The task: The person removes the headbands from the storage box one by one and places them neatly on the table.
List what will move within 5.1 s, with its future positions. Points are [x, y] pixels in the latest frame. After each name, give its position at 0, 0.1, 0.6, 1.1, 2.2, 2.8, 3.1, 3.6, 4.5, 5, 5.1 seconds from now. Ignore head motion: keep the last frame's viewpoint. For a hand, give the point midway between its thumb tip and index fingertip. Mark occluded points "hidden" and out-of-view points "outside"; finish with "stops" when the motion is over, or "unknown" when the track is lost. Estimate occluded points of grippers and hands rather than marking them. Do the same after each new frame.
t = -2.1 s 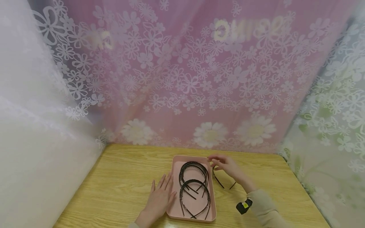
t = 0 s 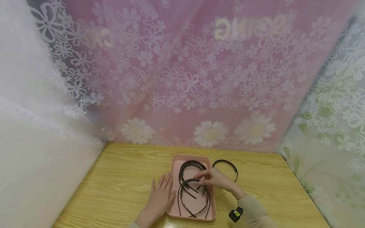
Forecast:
black wavy toothed headband: [193, 197] [192, 197] [189, 196] [188, 192] [206, 179] [223, 176] [237, 177] [256, 183] [258, 179] stops
right hand: [200, 179] [200, 180] [199, 185] [202, 179] [217, 162] [231, 160] [243, 160] [255, 164] [258, 166] stops

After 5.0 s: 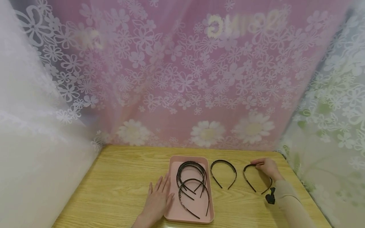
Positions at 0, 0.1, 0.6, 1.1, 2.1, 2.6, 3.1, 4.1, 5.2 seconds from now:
black toothed headband: [194, 198] [194, 198] [194, 198] [194, 198] [194, 198] [194, 198] [194, 200] [198, 186] [224, 180]
right hand: [257, 164] [257, 164] [258, 159] [242, 155] [202, 168] [195, 173] [194, 179] [205, 165] [231, 161]

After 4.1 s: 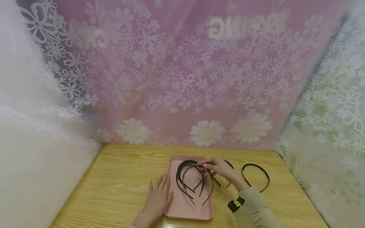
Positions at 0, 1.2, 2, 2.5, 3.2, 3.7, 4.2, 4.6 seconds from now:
black toothed headband: [198, 184] [223, 178] [231, 193] [229, 201] [230, 209] stops
right hand: [205, 164] [230, 160] [239, 174] [235, 181] [234, 187] [234, 189] [235, 191] [234, 192]

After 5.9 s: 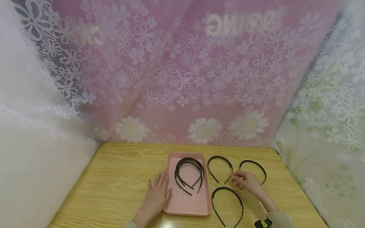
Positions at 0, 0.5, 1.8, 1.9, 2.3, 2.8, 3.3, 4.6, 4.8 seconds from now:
right hand: [234, 176] [232, 170] [213, 158] [211, 157] [203, 156] [196, 159] [194, 162] [198, 160] [199, 159]

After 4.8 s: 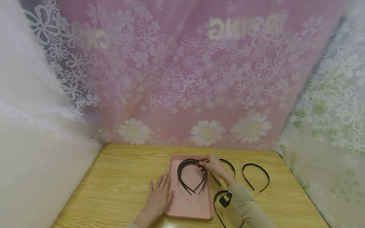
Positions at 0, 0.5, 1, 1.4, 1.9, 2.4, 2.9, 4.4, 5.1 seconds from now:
black comb-tooth headband: [192, 177] [197, 174] [204, 173] [211, 173] [219, 174] [227, 177] [234, 182] [253, 194] [262, 203]
right hand: [201, 161] [207, 159] [215, 158] [221, 159] [229, 161] [238, 164] [244, 169] [264, 180] [272, 187]

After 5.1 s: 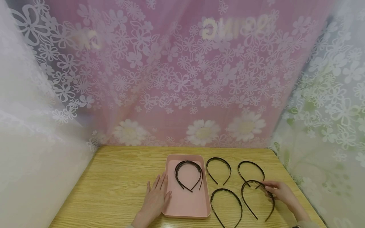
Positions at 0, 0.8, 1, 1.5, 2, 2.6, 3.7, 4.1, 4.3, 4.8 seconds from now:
black comb-tooth headband: [258, 199] [262, 206] stops
right hand: [267, 184] [269, 189] [270, 190] [269, 191] [268, 191] [270, 182] [253, 174] [244, 172] [239, 171] [225, 174]

